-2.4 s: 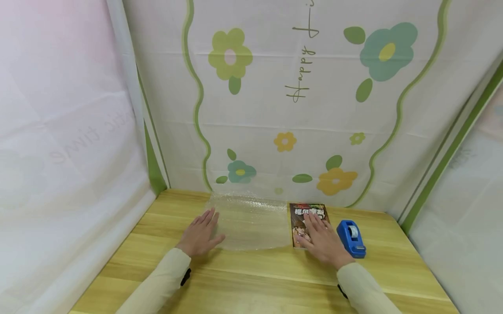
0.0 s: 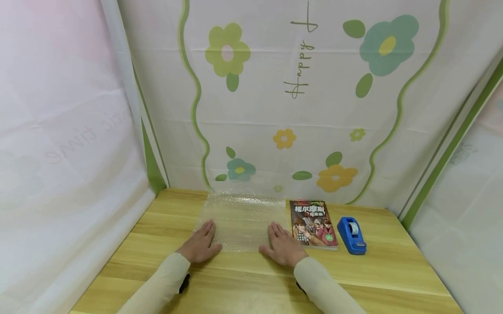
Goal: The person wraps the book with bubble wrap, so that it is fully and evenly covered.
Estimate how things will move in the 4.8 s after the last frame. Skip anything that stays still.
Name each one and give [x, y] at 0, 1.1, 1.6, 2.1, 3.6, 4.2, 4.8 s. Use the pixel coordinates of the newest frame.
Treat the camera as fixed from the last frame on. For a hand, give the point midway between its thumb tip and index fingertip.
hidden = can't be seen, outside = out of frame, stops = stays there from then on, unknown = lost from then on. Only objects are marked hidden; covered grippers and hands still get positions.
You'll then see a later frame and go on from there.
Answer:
clear bubble wrap sheet: [243, 223] [242, 225] [240, 227] [239, 230] [238, 233] stops
left hand: [216, 237] [219, 236] [213, 233] [211, 233] [212, 242] [213, 240] [234, 233]

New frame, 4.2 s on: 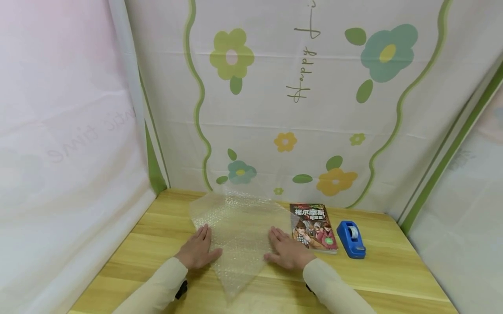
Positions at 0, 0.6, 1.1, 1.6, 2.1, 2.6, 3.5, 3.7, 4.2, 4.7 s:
left hand: [214, 242] [234, 234] [268, 224] [288, 225] [295, 234] [301, 235] [297, 235] [298, 235] [298, 229] [304, 234]
right hand: [267, 246] [296, 231] [320, 226] [335, 234] stops

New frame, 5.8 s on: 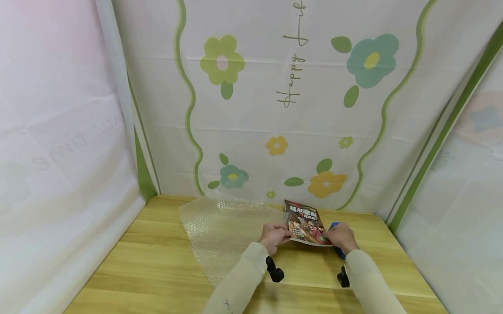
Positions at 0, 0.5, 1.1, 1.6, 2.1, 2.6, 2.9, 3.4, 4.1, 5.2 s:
paperback book with illustrated cover: [306, 222] [309, 217] [305, 212] [290, 211] [272, 210] [257, 213] [249, 214] [239, 219] [235, 224] [235, 228]
left hand: [292, 232] [293, 229] [288, 225] [271, 224] [253, 225] [236, 227] [228, 228] [218, 233] [214, 240] [214, 243]
right hand: [330, 239] [329, 228] [324, 225] [308, 224] [291, 224] [273, 225] [266, 227] [255, 231] [250, 237] [253, 240]

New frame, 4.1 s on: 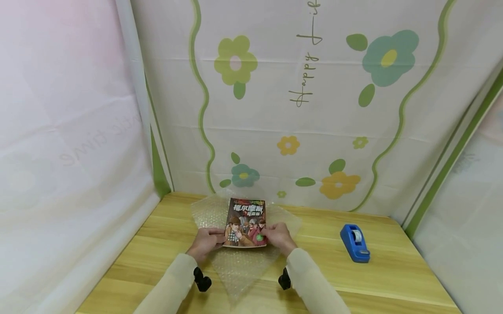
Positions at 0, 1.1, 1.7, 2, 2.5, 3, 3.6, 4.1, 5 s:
clear bubble wrap sheet: [242, 245] [242, 245] [242, 245] [242, 245] [242, 245] [242, 245] [241, 248] [241, 247] [251, 250]
left hand: [225, 237] [225, 240] [224, 243] [223, 244] [217, 241] [220, 243] [220, 250] unknown
right hand: [261, 236] [264, 239] [262, 240] [261, 241] [261, 242] [264, 239] [267, 248] [268, 249] [279, 253]

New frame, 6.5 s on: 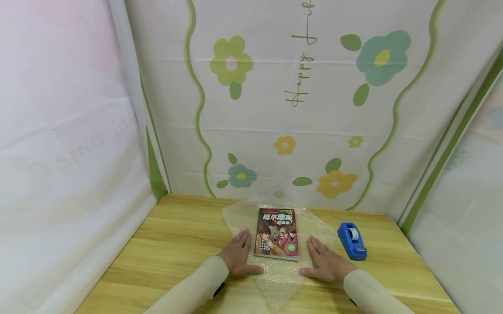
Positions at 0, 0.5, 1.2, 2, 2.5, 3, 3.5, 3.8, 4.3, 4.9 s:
right hand: [305, 258] [317, 257] [335, 239] [336, 244] [327, 239] [320, 235] [316, 229] [313, 226] [301, 223] [288, 228]

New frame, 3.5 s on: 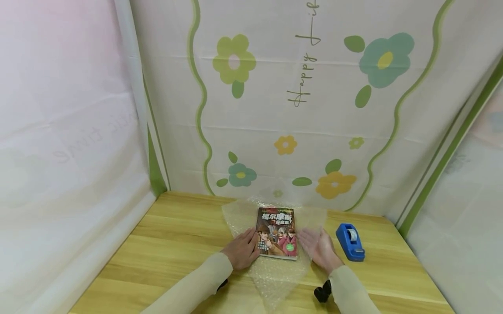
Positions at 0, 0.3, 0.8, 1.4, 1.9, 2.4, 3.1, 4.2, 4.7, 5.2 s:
left hand: [258, 246] [259, 246] [259, 245] [255, 247] [255, 248] [255, 248] [255, 249] [260, 230] [266, 234] [266, 237]
right hand: [315, 230] [312, 227] [300, 223] [287, 228] [282, 232] [277, 235] [275, 236] stops

